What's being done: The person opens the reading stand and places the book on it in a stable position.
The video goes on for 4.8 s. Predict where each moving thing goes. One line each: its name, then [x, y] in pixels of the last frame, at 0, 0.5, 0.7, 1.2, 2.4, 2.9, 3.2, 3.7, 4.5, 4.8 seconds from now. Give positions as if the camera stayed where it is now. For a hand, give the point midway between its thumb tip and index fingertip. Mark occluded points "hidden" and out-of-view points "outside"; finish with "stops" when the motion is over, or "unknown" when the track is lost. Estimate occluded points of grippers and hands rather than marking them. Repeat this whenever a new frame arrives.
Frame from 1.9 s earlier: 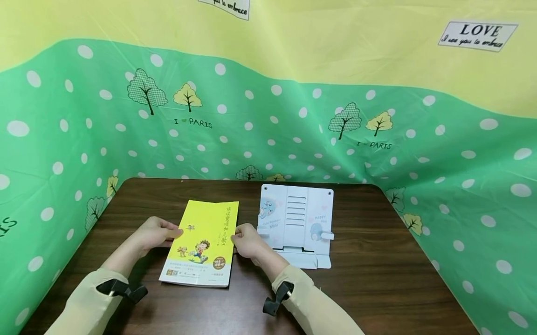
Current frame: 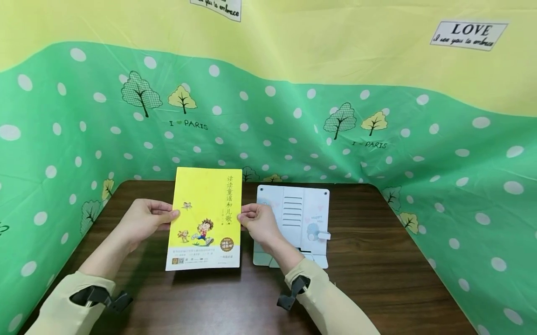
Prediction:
yellow children's book: [206, 218] [217, 210] [222, 206] [233, 200] [260, 188] [272, 184] [277, 182] [284, 182] [291, 186] [292, 187]
left hand: [185, 213] [194, 207] [199, 204] [210, 199] [238, 189] [250, 185] [255, 184] [262, 182] [271, 186] [273, 187]
right hand: [244, 215] [256, 209] [261, 205] [272, 200] [299, 187] [311, 182] [315, 181] [321, 181] [327, 186] [328, 187]

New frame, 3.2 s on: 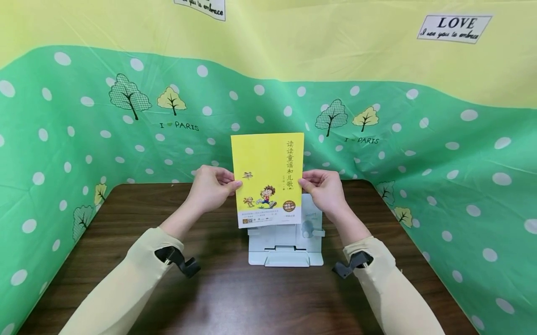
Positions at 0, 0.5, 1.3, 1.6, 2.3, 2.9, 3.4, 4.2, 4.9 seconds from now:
yellow children's book: [268, 181] [276, 180] [283, 184] [284, 185] [287, 190] [288, 195] [288, 200] [287, 206] [286, 210]
left hand: [247, 184] [254, 182] [263, 185] [265, 186] [267, 191] [268, 195] [269, 199] [268, 204] [267, 209]
right hand: [307, 179] [313, 179] [320, 183] [321, 185] [323, 190] [324, 195] [324, 200] [322, 204] [321, 208]

